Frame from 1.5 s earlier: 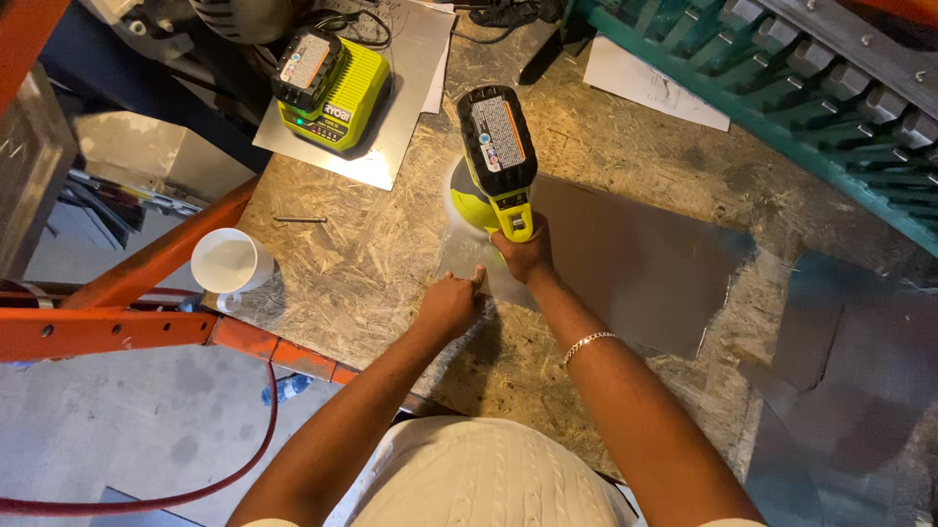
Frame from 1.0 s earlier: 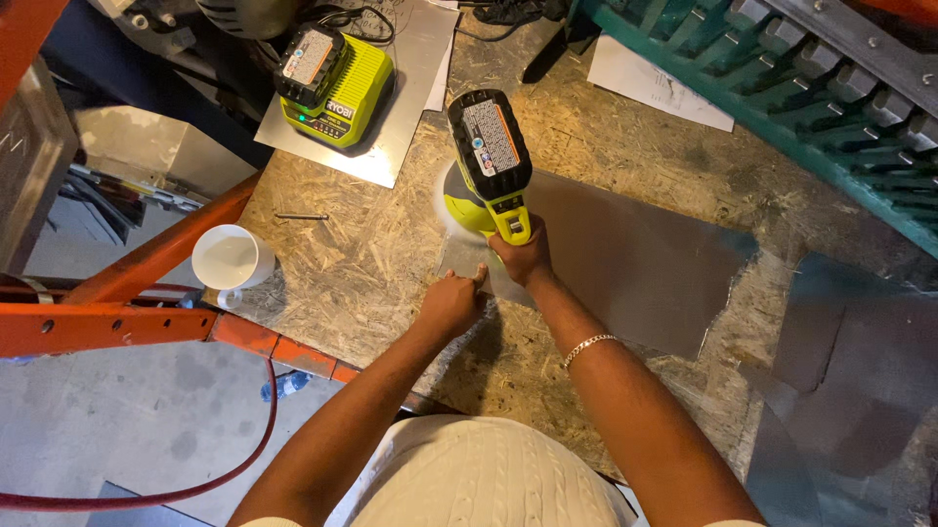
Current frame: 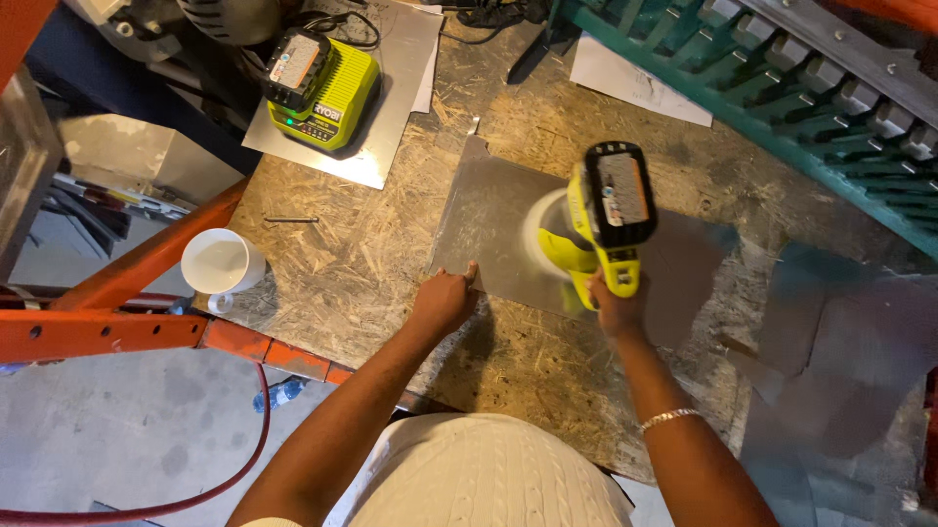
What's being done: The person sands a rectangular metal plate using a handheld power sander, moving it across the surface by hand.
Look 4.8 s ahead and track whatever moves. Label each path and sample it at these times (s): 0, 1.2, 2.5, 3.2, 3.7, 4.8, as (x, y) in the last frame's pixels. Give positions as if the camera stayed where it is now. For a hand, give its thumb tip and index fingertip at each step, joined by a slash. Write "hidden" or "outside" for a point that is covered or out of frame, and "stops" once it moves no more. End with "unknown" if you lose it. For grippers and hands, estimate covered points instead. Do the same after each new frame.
yellow-green cordless power sander with black battery: (598, 224) (645, 267) (565, 223) (566, 245) (520, 237) (462, 217)
left hand: (475, 293)/(476, 268) (477, 292)/(476, 266) (571, 295)/(560, 275) (553, 290)/(546, 299) (503, 286)/(495, 300) (428, 246)/(428, 265)
right hand: (585, 276)/(593, 283) (619, 317)/(629, 320) (545, 297)/(539, 307) (610, 305)/(650, 252) (615, 304)/(653, 253) (619, 301)/(658, 254)

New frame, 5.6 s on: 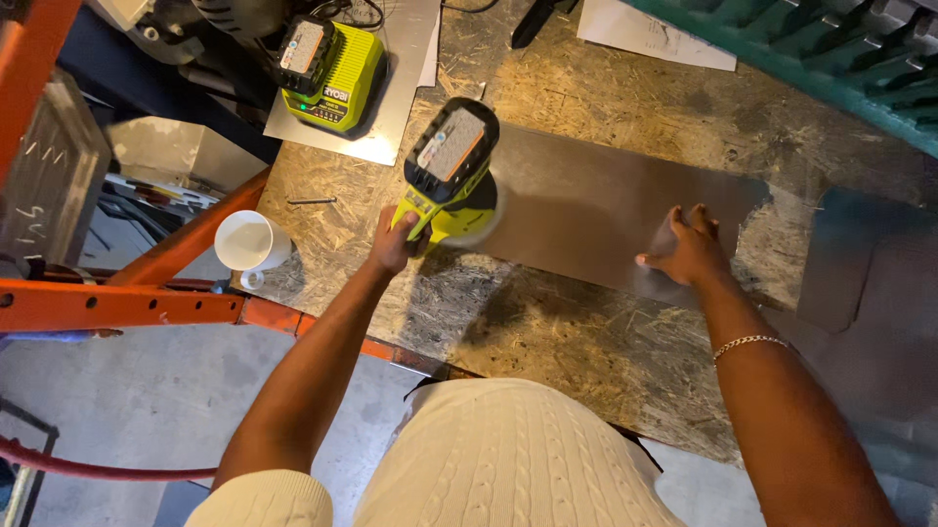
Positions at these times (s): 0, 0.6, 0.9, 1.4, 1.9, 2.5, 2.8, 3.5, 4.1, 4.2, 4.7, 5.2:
yellow-green cordless power sander with black battery: (448, 177) (539, 203) (561, 211) (544, 184) (613, 182) (538, 134) (566, 126) (676, 208) (646, 216) (637, 221) (521, 183) (460, 169)
left hand: (418, 206)/(430, 233) (503, 243)/(501, 256) (525, 246)/(522, 264) (516, 225)/(514, 245) (581, 219)/(570, 239) (524, 176)/(523, 200) (555, 169)/(549, 196) (642, 243)/(624, 261) (612, 258)/(594, 274) (600, 259)/(583, 276) (494, 227)/(492, 247) (429, 210)/(440, 233)
right hand: (640, 262)/(678, 211) (639, 257)/(677, 205) (639, 261)/(675, 208) (641, 253)/(676, 205) (675, 267)/(688, 210) (678, 266)/(690, 206) (676, 262)/(686, 215) (685, 246)/(700, 221) (683, 248)/(693, 215) (688, 250)/(692, 226) (688, 240)/(683, 214) (688, 250)/(687, 213)

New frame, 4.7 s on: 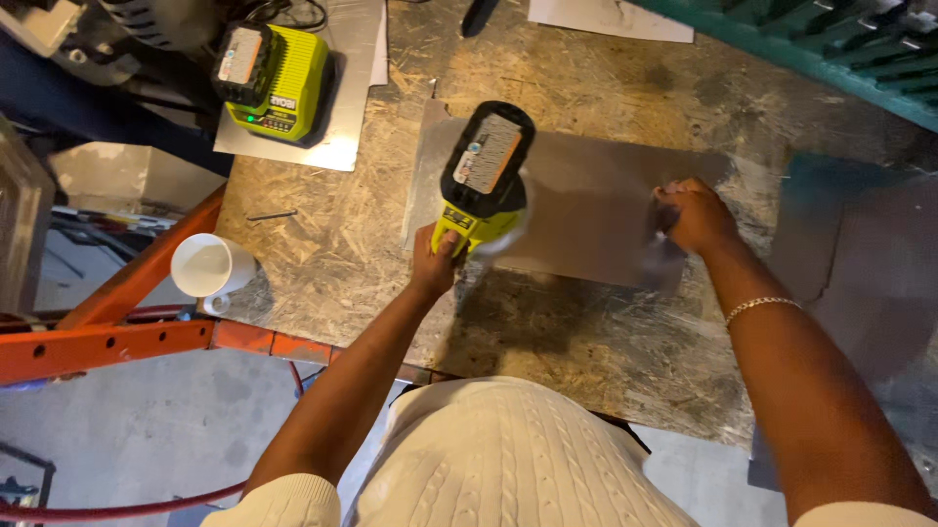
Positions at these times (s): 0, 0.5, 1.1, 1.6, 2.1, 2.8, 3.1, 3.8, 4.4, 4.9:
yellow-green cordless power sander with black battery: (481, 181) (417, 174) (417, 185) (405, 167) (446, 186) (458, 156) (425, 164) (411, 182) (427, 157) (433, 117)
left hand: (457, 230)/(459, 250) (388, 219)/(404, 241) (385, 236)/(396, 249) (380, 219)/(398, 235) (410, 240)/(432, 252) (423, 204)/(444, 216) (389, 209)/(409, 227) (373, 227)/(396, 242) (396, 201)/(410, 219) (414, 158)/(432, 174)
right hand: (660, 220)/(653, 195) (660, 230)/(656, 193) (659, 235)/(659, 191) (661, 233)/(665, 197) (660, 233)/(663, 193) (661, 234)/(657, 197) (666, 236)/(654, 192) (641, 240)/(658, 191) stops

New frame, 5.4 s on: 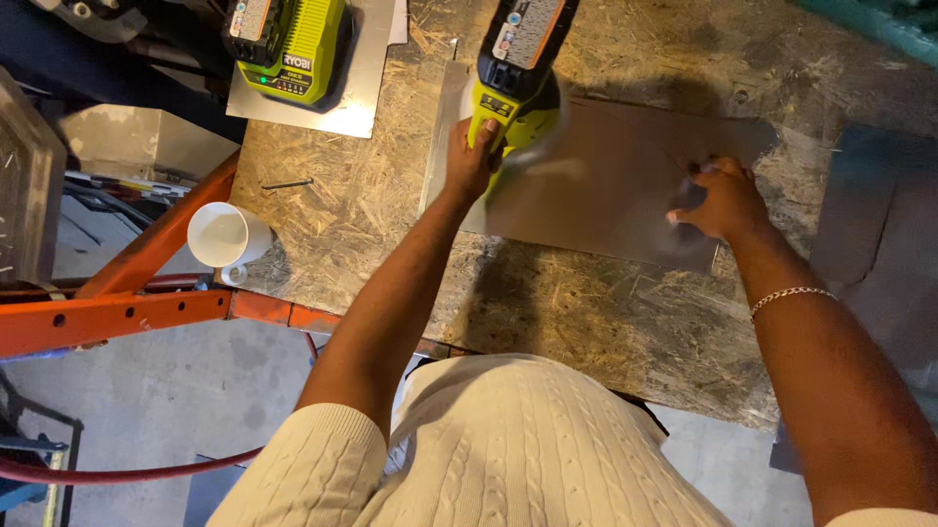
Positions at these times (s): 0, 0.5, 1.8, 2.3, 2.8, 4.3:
yellow-green cordless power sander with black battery: (516, 81) (588, 106) (432, 155) (431, 151) (430, 79) (474, 145)
left hand: (494, 122)/(499, 142) (556, 155)/(562, 175) (405, 212)/(418, 228) (406, 209)/(419, 228) (411, 131)/(425, 158) (449, 194)/(457, 219)

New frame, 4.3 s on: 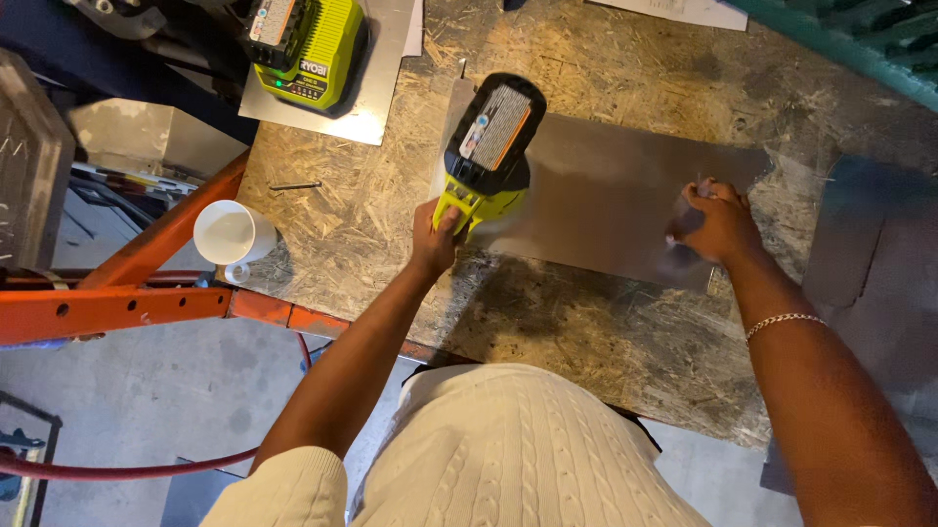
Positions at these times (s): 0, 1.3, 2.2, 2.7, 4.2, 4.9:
yellow-green cordless power sander with black battery: (488, 158) (448, 62) (438, 158) (466, 161) (437, 82) (451, 111)
left hand: (461, 204)/(466, 230) (431, 92)/(451, 123) (408, 210)/(425, 227) (438, 212)/(449, 230) (414, 127)/(434, 153) (418, 160)/(432, 182)

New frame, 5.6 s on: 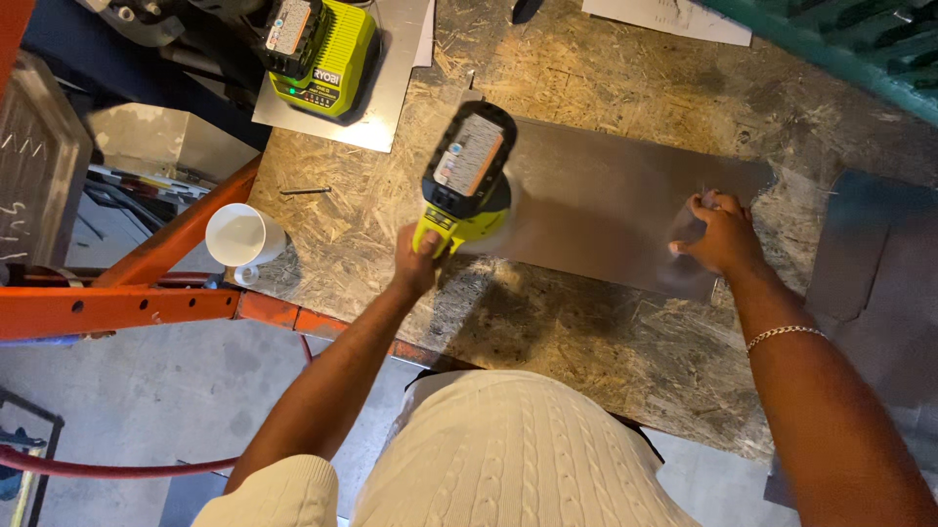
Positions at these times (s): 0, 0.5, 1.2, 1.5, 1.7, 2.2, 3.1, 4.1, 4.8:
yellow-green cordless power sander with black battery: (466, 180) (497, 203) (547, 178) (545, 200) (538, 196) (531, 189) (538, 96) (639, 152) (504, 106)
left hand: (439, 230)/(446, 245) (468, 252)/(472, 272) (523, 229)/(519, 250) (520, 248)/(518, 275) (512, 246)/(513, 272) (507, 236)/(506, 261) (523, 148)/(525, 174) (609, 199)/(594, 223) (478, 151)/(484, 172)

